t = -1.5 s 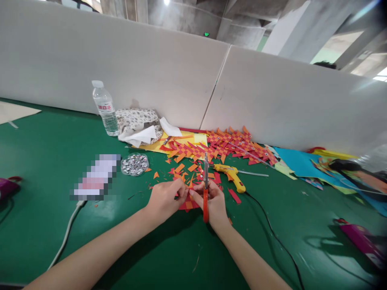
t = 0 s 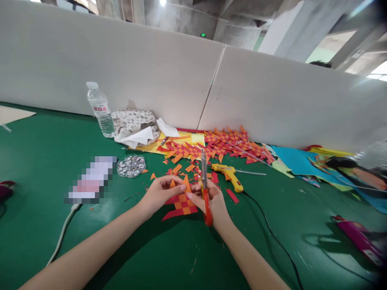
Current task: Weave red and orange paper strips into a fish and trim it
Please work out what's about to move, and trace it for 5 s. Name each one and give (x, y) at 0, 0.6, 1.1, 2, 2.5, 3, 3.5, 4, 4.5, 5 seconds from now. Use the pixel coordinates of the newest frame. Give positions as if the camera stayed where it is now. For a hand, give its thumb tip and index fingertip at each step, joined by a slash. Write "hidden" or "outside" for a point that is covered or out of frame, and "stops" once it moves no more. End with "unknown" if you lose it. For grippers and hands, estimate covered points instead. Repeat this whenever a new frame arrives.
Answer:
red and orange woven paper fish: (183, 202) (176, 185) (177, 191) (177, 191) (177, 193) (177, 192) (181, 186) (178, 192) stops
scissors with red and yellow handles: (205, 188) (197, 184) (194, 187) (195, 186) (195, 187) (194, 188) (203, 181) (193, 187) stops
left hand: (186, 187)/(183, 186) (175, 171)/(171, 172) (173, 174)/(172, 174) (176, 177)/(170, 173) (175, 178)/(168, 175) (176, 178)/(167, 175) (173, 172)/(168, 175) (176, 174)/(175, 175) (177, 176)/(173, 179) (177, 176)/(174, 179)

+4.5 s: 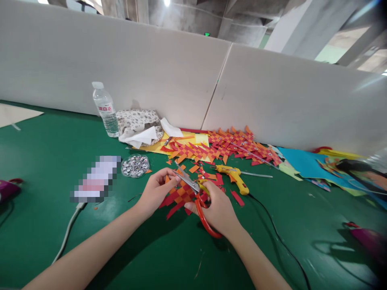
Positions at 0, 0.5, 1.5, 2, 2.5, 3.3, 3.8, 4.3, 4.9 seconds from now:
red and orange woven paper fish: (181, 194) (181, 195) (181, 197) (182, 196) (184, 193) (186, 188) (184, 181) (186, 179) (215, 170)
scissors with red and yellow handles: (198, 189) (199, 190) (199, 190) (200, 189) (213, 179) (211, 181) (205, 176) (206, 179) (206, 179)
left hand: (181, 177)/(177, 180) (181, 177)/(178, 181) (184, 180)/(180, 183) (184, 181)/(180, 184) (179, 174)/(176, 177) (183, 180)/(176, 178) (177, 174)/(176, 174) (180, 174)/(178, 169) (191, 192)/(195, 196)
right hand: (191, 202)/(200, 189) (189, 203)/(202, 198) (189, 202)/(204, 199) (190, 201)/(205, 200) (200, 190)/(210, 192) (195, 194)/(202, 191) (206, 187)/(212, 177) (192, 190)/(195, 191) (223, 175)/(225, 170)

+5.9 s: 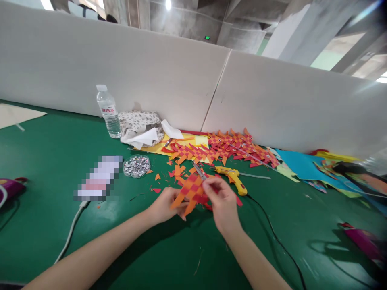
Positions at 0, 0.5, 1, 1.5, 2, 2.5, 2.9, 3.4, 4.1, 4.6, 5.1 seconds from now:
red and orange woven paper fish: (195, 188) (185, 209) (217, 193) (183, 228) (189, 221) (187, 259) (198, 241) (193, 220) (188, 215) stops
left hand: (196, 205)/(197, 204) (179, 176)/(184, 164) (182, 177)/(185, 186) (191, 213)/(196, 202) (169, 167)/(169, 165) (195, 220)/(204, 208) (179, 182)/(182, 180) (172, 176)/(180, 165) (144, 157)/(144, 161) (145, 159)/(146, 160) (144, 162)/(145, 161)
right hand: (206, 184)/(208, 184) (192, 196)/(188, 194) (215, 179)/(213, 175) (185, 215)/(176, 204) (191, 206)/(190, 178) (182, 242)/(172, 217) (194, 227)/(186, 214) (192, 207)/(190, 207) (195, 192)/(197, 182) stops

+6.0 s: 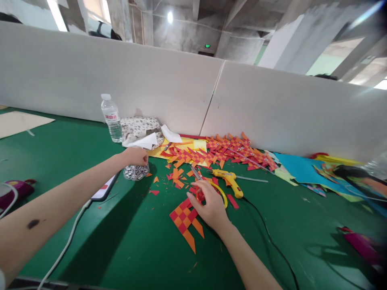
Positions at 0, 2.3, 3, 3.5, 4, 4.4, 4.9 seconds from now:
small googly eye: hidden hidden (184, 193) (192, 186) (186, 190) stops
right hand: (190, 195)/(191, 186) (205, 197)/(195, 201) (187, 193)/(186, 192) (194, 186)/(193, 183) (188, 190)/(187, 190) (188, 193)/(190, 194) (187, 193)/(190, 195)

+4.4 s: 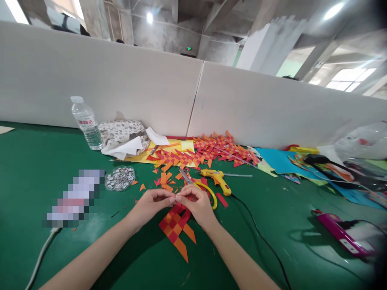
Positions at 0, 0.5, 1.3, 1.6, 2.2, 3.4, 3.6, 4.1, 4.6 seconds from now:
small googly eye: (175, 197) (175, 197) (175, 197) (175, 197) (175, 198) (166, 220) (162, 224) stops
left hand: (177, 199)/(178, 200) (176, 199)/(176, 200) (176, 199)/(176, 202) (176, 199)/(176, 200) (176, 199)/(176, 200) (166, 188)/(162, 192) (164, 188)/(161, 189) (160, 187)/(161, 183) (160, 189)/(162, 186)
right hand: (177, 197)/(180, 198) (177, 197)/(179, 199) (176, 198)/(179, 199) (175, 198)/(179, 200) (175, 198)/(179, 199) (167, 219)/(164, 219) (162, 225)/(159, 223) stops

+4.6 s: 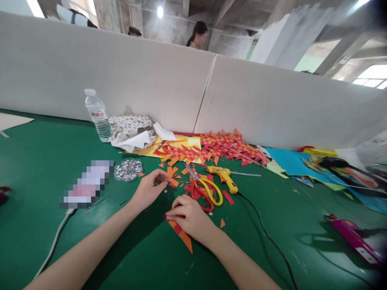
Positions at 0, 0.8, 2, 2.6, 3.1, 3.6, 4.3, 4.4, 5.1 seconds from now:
red and orange woven paper fish: (178, 224) (174, 216) (183, 202) (182, 196) (184, 198) (182, 178) (172, 178) (173, 179) (175, 187)
small googly eye: (167, 217) hidden hidden hidden hidden hidden (163, 186) (164, 187) (168, 193)
left hand: (166, 182)/(168, 179) (167, 183)/(168, 181) (180, 198)/(183, 187) (180, 191)/(177, 183) (181, 190)/(172, 186) (173, 177)/(166, 177) (182, 189)/(176, 178) (182, 188)/(176, 178) (184, 195)/(178, 183)
right hand: (167, 217)/(163, 217) (171, 220)/(167, 221) (187, 193)/(184, 190) (190, 190)/(195, 175) (189, 187)/(199, 174) (191, 187)/(202, 169) (196, 187)/(209, 169) (191, 191)/(200, 172) (188, 192)/(191, 179)

